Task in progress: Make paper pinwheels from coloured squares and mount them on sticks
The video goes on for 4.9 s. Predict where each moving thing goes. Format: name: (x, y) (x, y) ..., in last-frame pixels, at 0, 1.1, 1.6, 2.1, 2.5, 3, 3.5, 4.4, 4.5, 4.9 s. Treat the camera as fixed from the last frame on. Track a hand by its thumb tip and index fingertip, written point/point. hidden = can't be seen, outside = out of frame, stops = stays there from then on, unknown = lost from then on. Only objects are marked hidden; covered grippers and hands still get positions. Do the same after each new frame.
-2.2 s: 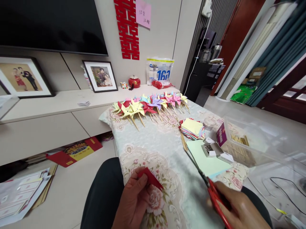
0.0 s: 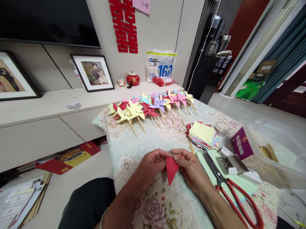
red paper square: (171, 169) (171, 168) (173, 169) (170, 168) (170, 167) (172, 167) (166, 163) (166, 161) stops
left hand: (173, 161)/(172, 158) (171, 161)/(169, 160) (171, 162)/(169, 160) (170, 162)/(168, 160) (170, 162)/(167, 160) (170, 164)/(169, 161) (167, 158)/(164, 157) (166, 156)/(163, 153) stops
right hand: (172, 156)/(172, 152) (173, 155)/(168, 156) (175, 154)/(167, 153) (172, 163)/(168, 151) (174, 174)/(168, 150) (172, 161)/(168, 157) (174, 158)/(171, 149) (172, 168)/(170, 151) (172, 168)/(170, 151) (173, 164)/(170, 151)

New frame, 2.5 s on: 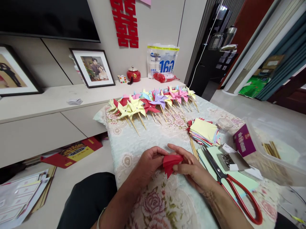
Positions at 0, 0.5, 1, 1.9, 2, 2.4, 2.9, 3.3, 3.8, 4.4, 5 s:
red paper square: (171, 163) (172, 162) (166, 159) (166, 157) (166, 157) (165, 156) (170, 156) (170, 154) (169, 154) (166, 155) (169, 154)
left hand: (170, 158)/(168, 156) (170, 159)/(169, 157) (167, 154)/(165, 153) (167, 152)/(163, 149) (167, 152)/(164, 149) (165, 151)/(161, 149) (166, 151)/(159, 143) (177, 168)/(162, 138) (179, 171)/(165, 139) (166, 154)/(167, 145) (173, 161)/(174, 154)
right hand: (174, 170)/(168, 146) (172, 157)/(168, 153) (174, 154)/(171, 146) (172, 164)/(170, 148) (173, 163)/(170, 148) (173, 160)/(171, 147) (172, 157)/(173, 147) (173, 155)/(174, 145) (172, 157)/(172, 145) (170, 158)/(170, 147) (177, 152)/(179, 140)

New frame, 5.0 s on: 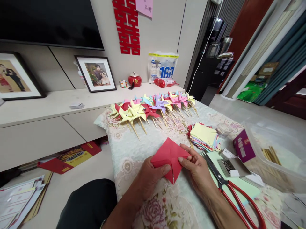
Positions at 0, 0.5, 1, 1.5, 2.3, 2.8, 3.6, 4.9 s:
red paper square: (170, 159) (169, 169) (168, 177) (165, 151) (170, 155) (174, 158) (177, 157) (167, 149)
left hand: (174, 167)/(175, 159) (168, 171)/(171, 154) (167, 170)/(167, 165) (166, 148)/(164, 143) (172, 153)/(167, 150) (174, 155)/(168, 149) unknown
right hand: (178, 157)/(180, 145) (176, 164)/(174, 148) (175, 163)/(176, 145) (179, 154)/(176, 145) (184, 153)/(182, 146) (184, 153)/(183, 149) (192, 157)/(187, 156) (176, 163)/(169, 163)

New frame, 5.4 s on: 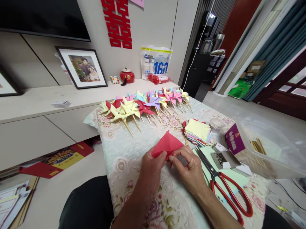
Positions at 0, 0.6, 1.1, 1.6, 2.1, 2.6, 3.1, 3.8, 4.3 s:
red paper square: (167, 146) (169, 147) (169, 147) (171, 156) (171, 158) (174, 156) (172, 157) stops
left hand: (171, 150)/(170, 148) (173, 152)/(172, 149) (174, 155)/(171, 149) (173, 161)/(171, 154) (171, 163)/(169, 154) (177, 163)/(175, 150) (175, 158)/(174, 151) (174, 158)/(173, 151) (177, 160)/(174, 152)
right hand: (171, 155)/(172, 161) (172, 154)/(174, 162) (172, 154)/(174, 162) (181, 145)/(182, 137) (171, 157)/(180, 136) (176, 153)/(182, 136) (176, 153)/(178, 138) (176, 154)/(179, 136) (173, 157)/(179, 137)

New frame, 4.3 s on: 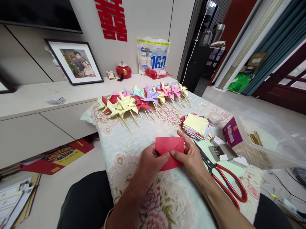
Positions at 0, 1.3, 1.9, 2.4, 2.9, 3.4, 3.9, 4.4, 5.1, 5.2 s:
red paper square: (170, 153) (155, 149) (160, 149) (161, 152) (162, 152) (162, 152) (165, 159) (168, 160) (171, 158) (173, 153)
left hand: (174, 153)/(172, 146) (157, 148)/(157, 144) (162, 152)/(159, 152) (164, 155)/(163, 154) (165, 157)/(162, 156) (164, 157)/(162, 155) (166, 163)/(165, 158) (166, 168)/(171, 163) (167, 156)/(164, 144) (165, 148)/(160, 135)
right hand: (170, 151)/(177, 131) (168, 157)/(161, 158) (167, 160)/(169, 166) (169, 160)/(170, 165) (169, 161)/(172, 165) (167, 161)/(172, 165) (176, 147)/(176, 133) (170, 163)/(165, 139) (170, 159)/(171, 132) (172, 154)/(176, 130)

